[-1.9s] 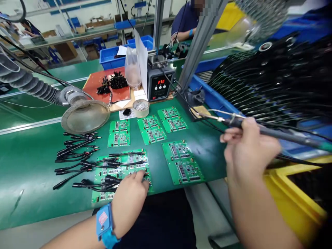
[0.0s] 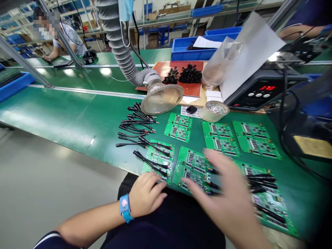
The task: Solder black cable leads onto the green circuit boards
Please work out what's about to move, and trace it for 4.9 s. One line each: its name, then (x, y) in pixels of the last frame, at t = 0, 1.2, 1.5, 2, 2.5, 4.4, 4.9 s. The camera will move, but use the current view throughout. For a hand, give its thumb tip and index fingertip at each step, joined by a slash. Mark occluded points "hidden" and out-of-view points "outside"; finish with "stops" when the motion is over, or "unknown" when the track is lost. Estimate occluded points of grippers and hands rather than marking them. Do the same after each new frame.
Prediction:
green circuit board with black leads: (158, 161) (198, 174) (193, 171) (192, 171) (195, 174) outside outside
left hand: (165, 194)/(167, 183) (194, 161)/(186, 146) (189, 160)/(182, 146) (191, 152)/(187, 157) (197, 160)/(187, 145) outside outside
right hand: (185, 179)/(201, 152) (267, 182)/(286, 174) (225, 202)/(233, 164) (242, 191)/(221, 164) (231, 193)/(222, 165) outside outside

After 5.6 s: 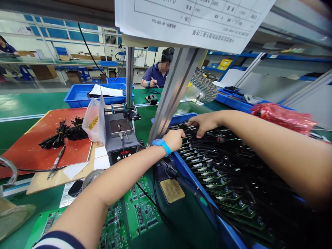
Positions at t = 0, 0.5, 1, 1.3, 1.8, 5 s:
green circuit board with black leads: (188, 131) (187, 134) (181, 134) (181, 133) (180, 135) hidden
right hand: (190, 131)/(187, 126) (191, 136)/(188, 131) (182, 142)/(181, 136) (183, 141)/(183, 135) (178, 143)/(177, 136) outside

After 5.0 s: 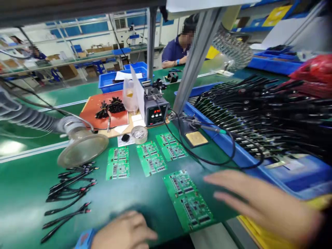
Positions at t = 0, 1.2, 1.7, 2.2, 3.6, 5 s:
soldering iron: (209, 128) (209, 128) (212, 126) hidden (166, 202) (167, 205)
black cable lead: (65, 221) (50, 236) (78, 233) (110, 194) (110, 190) (110, 191)
black cable lead: (65, 216) (47, 228) (72, 234) (104, 202) stops
left hand: (144, 240)/(154, 233) (71, 221)/(83, 207) (90, 223)/(99, 207) (122, 198)/(129, 192) stops
right hand: (222, 189)/(208, 172) (185, 153)/(186, 147) (208, 122)/(202, 124) unknown

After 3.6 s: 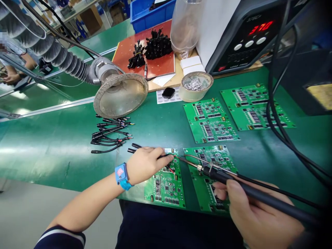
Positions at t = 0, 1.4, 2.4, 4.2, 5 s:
soldering iron: (241, 185) (239, 188) (236, 185) (259, 229) (252, 224)
black cable lead: (149, 159) (150, 160) (150, 166) (158, 195) (158, 192)
left hand: (165, 159)/(172, 156) (167, 160)/(173, 156) (166, 161)/(172, 155) (176, 193)/(177, 185) (175, 190)/(175, 184)
right hand: (227, 180)/(221, 189) (226, 182)/(222, 190) (222, 178)/(215, 188) (245, 216)/(243, 225) (240, 215)/(235, 224)

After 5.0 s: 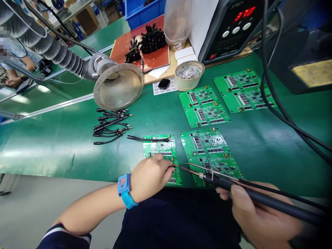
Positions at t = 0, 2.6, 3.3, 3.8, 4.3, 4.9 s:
soldering iron: (239, 188) hidden hidden (251, 143) (251, 166) (249, 160)
black cable lead with thick connector: hidden (111, 121) (142, 132) (172, 145) (162, 156) (140, 158)
black cable lead: hidden (112, 116) (145, 128) (175, 142) hidden hidden
left hand: (172, 169)/(173, 166) (112, 124)/(116, 119) (151, 137)/(151, 132) (193, 145)/(199, 132) (196, 159)/(204, 139) (170, 147)/(170, 134)

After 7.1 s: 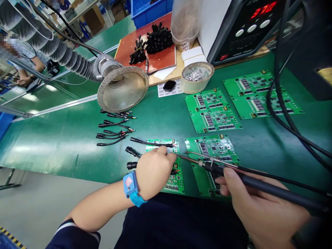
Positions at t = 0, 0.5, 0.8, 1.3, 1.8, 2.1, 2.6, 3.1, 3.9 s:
soldering iron: (239, 177) (243, 177) (240, 179) (251, 178) (242, 176) (242, 176) (254, 179) (268, 177) (244, 174)
black cable lead with thick connector: (149, 161) (150, 161) (149, 162) (150, 162) (149, 158) (149, 156) (149, 152) (152, 155) (150, 158)
black cable lead: (143, 157) (143, 156) (143, 157) (143, 157) (143, 155) (142, 153) (145, 148) (142, 148) (180, 168)
left hand: (172, 159)/(172, 159) (173, 158)/(169, 160) (173, 160)/(170, 158) (174, 160)/(170, 159) (171, 158)/(171, 155) (171, 157)/(170, 154) (171, 155)/(170, 154) (158, 158)/(164, 149) (196, 172)/(197, 160)
right hand: (224, 168)/(226, 173) (229, 168)/(229, 174) (225, 167)/(227, 172) (236, 168)/(241, 169) (221, 166)/(225, 167) (221, 165)/(225, 166) (241, 169)/(245, 169) (257, 176)/(266, 163) (209, 164)/(225, 147)

